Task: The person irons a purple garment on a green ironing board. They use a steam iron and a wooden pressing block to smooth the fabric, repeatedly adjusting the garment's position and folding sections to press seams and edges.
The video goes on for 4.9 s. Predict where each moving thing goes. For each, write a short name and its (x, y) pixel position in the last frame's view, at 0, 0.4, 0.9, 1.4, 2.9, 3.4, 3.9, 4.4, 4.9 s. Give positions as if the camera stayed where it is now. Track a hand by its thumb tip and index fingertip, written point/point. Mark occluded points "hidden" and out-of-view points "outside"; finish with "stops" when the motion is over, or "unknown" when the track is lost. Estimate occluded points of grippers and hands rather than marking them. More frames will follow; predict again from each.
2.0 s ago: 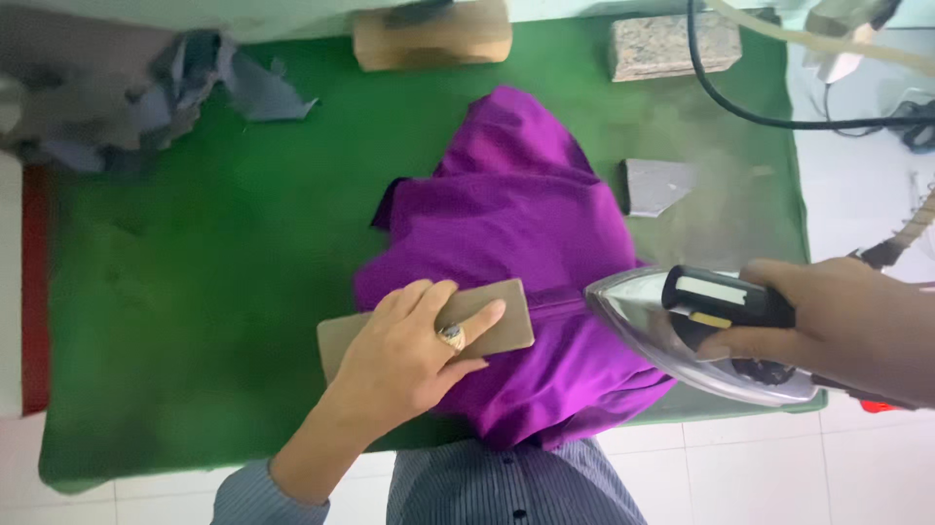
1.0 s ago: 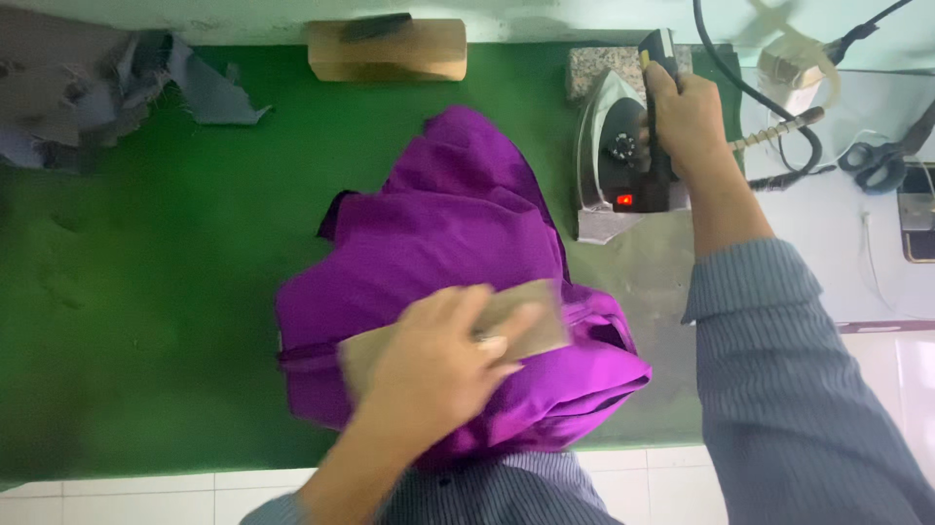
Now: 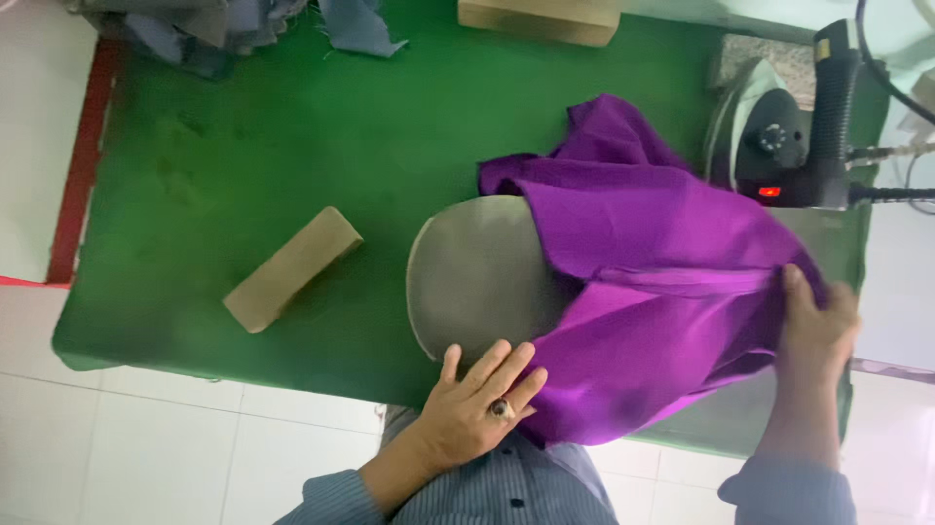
purple garment: (650, 270) (648, 272) (638, 276) (671, 272) (603, 208) stops
steam iron: (782, 139) (782, 139) (782, 139) (782, 139) (773, 304) (669, 285) (558, 271) (453, 284) (639, 284)
left hand: (536, 400)/(543, 371) (485, 261)/(445, 283) (522, 151)/(512, 122) (596, 347)/(603, 251) (619, 362)/(599, 295) (560, 358)/(538, 304) (563, 420)/(598, 388) (543, 400)/(547, 377) (307, 332)/(316, 365)
right hand: (791, 270)/(799, 295) (582, 436)/(600, 435) (536, 427)/(565, 452) (652, 350)/(683, 295) (799, 359)/(822, 310) (657, 366)/(719, 311) (501, 345)/(585, 297) (347, 393)/(443, 333) (600, 357)/(635, 309)

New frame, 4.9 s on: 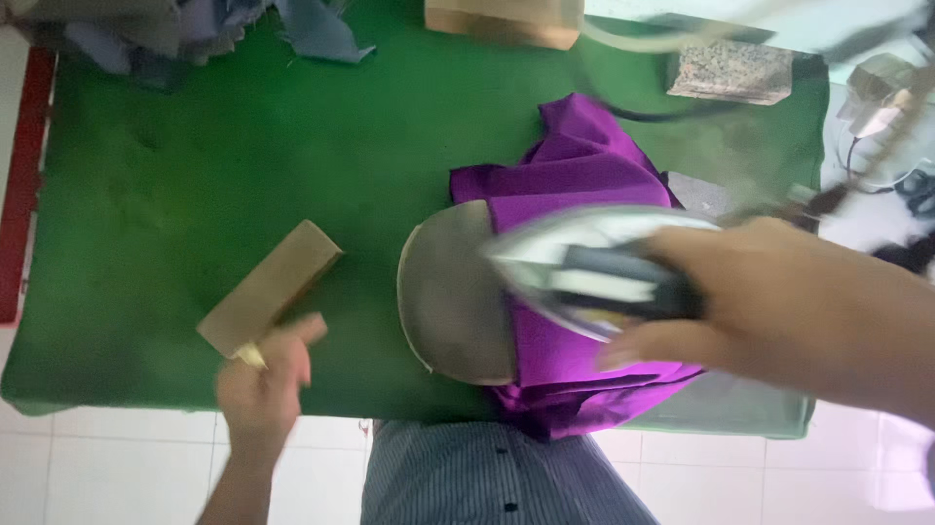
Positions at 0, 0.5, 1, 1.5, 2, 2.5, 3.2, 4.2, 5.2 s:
purple garment: (584, 193) (597, 242) (604, 239) (606, 239) (602, 238) (590, 237) stops
steam iron: (628, 277) (734, 301) (663, 279) (619, 280) (580, 273) (565, 262) (748, 285) (864, 294) (747, 278)
flat wooden pressing block: (270, 289) (270, 289) (270, 289) (270, 289) (270, 289) (283, 273) (588, 228) (531, 280) (467, 294)
left hand: (289, 351)/(300, 385) (605, 246)/(644, 210) (595, 226)/(626, 201) (599, 202)/(606, 175) (596, 198)/(587, 184) (305, 300)/(271, 240) (573, 302)/(597, 190) (565, 317)/(590, 267) (495, 330)/(518, 278)
right hand: (602, 353)/(629, 301) (718, 341)/(744, 335) (616, 364)/(691, 350) (576, 364)/(651, 347) (525, 360)/(602, 330) (506, 354)/(582, 322) (676, 337)/(737, 328) (803, 314)/(831, 332) (698, 320)/(732, 312)

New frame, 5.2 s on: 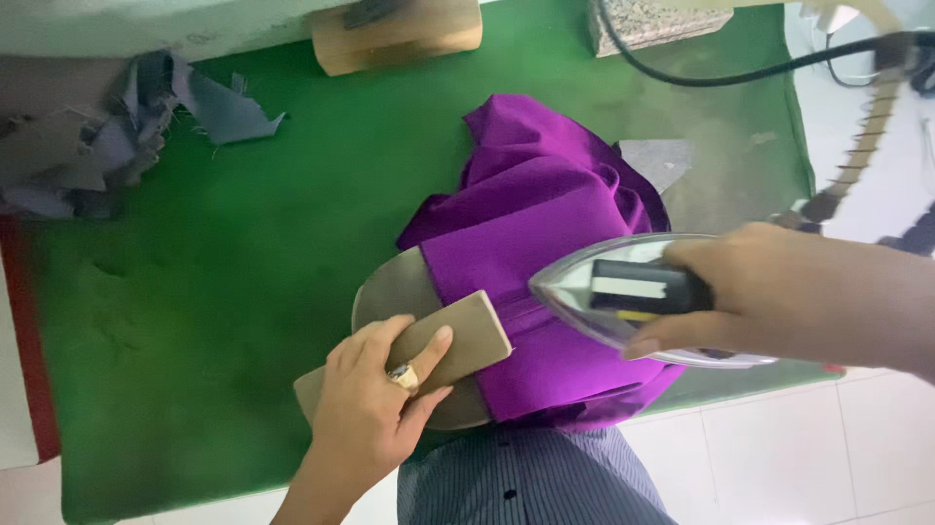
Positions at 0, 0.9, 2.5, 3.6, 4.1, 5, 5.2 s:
purple garment: (533, 248) (533, 248) (563, 271) outside (382, 208) (418, 256) (417, 257)
steam iron: (657, 299) (735, 78) (665, 91) stops
flat wooden pressing block: (406, 362) (652, 273) (220, 250) stops
left hand: (447, 387)/(449, 335) (681, 289)/(725, 238) (417, 255)/(436, 193) (40, 244)/(41, 196) (295, 379)/(291, 363) (359, 415)/(364, 410) (361, 417)/(353, 405)
right hand: (626, 347)/(671, 319) outside/(748, 50) (549, 413)/(548, 423) unknown

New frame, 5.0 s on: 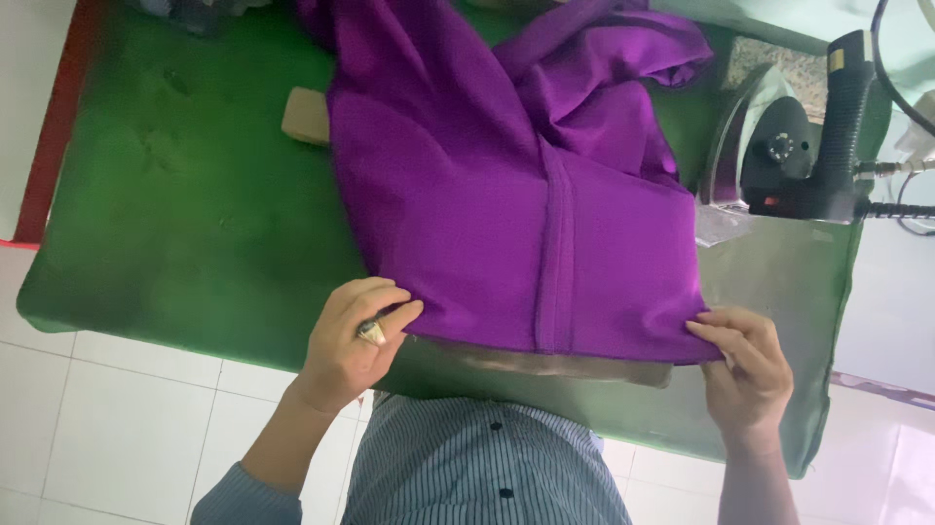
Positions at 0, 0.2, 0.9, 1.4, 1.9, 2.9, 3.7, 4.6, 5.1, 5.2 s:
purple garment: (519, 190) (519, 189) (516, 166) (512, 160) (519, 166) (521, 170) (531, 159) (543, 155) stops
left hand: (406, 309)/(418, 304) (408, 311)/(411, 295) (384, 271)/(391, 260) (353, 249)/(367, 264) (461, 303)/(465, 278) (558, 300)/(559, 280) (567, 280)/(574, 258) (579, 377)/(599, 300) stops
right hand: (709, 348)/(695, 328) (708, 335)/(702, 323) (707, 314)/(699, 309) (754, 266)/(720, 281) (653, 336)/(665, 280) (555, 339)/(564, 302) (549, 345)/(560, 307) (729, 326)/(725, 317) (731, 330)/(720, 332) (706, 319)/(703, 324)

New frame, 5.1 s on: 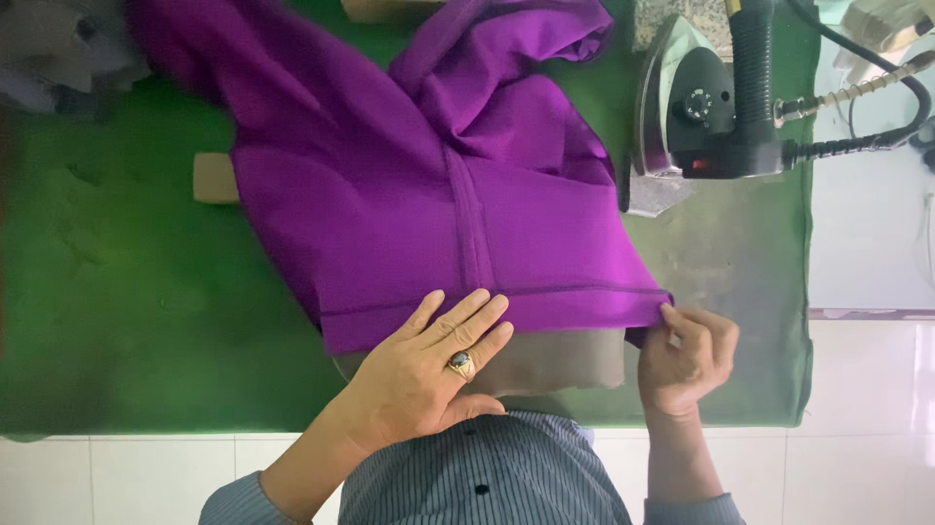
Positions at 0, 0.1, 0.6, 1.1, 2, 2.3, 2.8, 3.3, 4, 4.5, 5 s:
purple garment: (434, 182) (434, 181) (418, 196) (390, 211) (412, 199) (412, 199) (425, 190) (431, 184) stops
left hand: (507, 408)/(510, 328) (506, 406)/(510, 328) (500, 419)/(494, 348) (371, 418)/(313, 355) (364, 433)/(310, 358) (449, 424)/(418, 334) (495, 417)/(475, 327) (535, 418)/(525, 330) (559, 416)/(568, 328) (560, 413)/(566, 331) (598, 419)/(590, 325)
right hand: (677, 309)/(664, 316) (652, 302)/(648, 310) (648, 338)/(625, 297) (433, 397)/(410, 339) (432, 403)/(409, 339) (531, 358)/(519, 311) (609, 379)/(634, 308) (646, 361)/(616, 307) (645, 298)/(624, 295) (645, 298)/(611, 316) (594, 382)/(614, 315)

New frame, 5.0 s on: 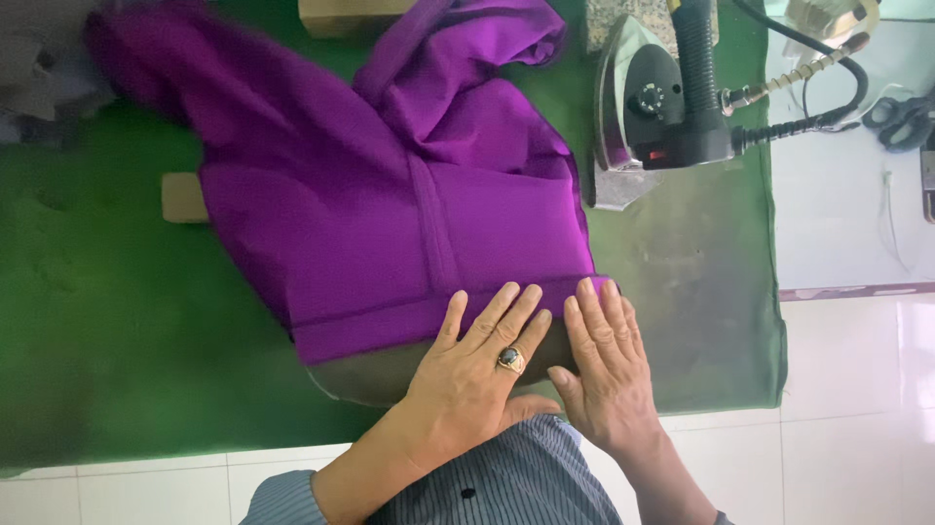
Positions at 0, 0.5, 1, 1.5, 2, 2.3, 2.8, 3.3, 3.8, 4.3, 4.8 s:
steam iron: (665, 99) (665, 99) (665, 99) (665, 99) (665, 99) (665, 99) (665, 99) (665, 99) (664, 102) (716, 247) (647, 328)
left hand: (560, 406)/(547, 315) (548, 411)/(541, 330) (454, 396)/(443, 333) (462, 384)/(443, 330) (541, 363)/(529, 319) (569, 385)/(552, 317) (576, 384)/(554, 317) (574, 387)/(562, 314) (507, 404)/(488, 361) (471, 394)/(449, 329) (462, 400)/(443, 329)
right hand: (555, 371)/(571, 304) (548, 372)/(568, 306) (542, 374)/(565, 307) (543, 374)/(565, 306) (542, 374)/(567, 305) (550, 366)/(582, 311) (552, 364)/(585, 309) (583, 362)/(613, 297) (665, 33)/(682, 62) (727, 257)/(763, 188) (624, 386)/(653, 336)

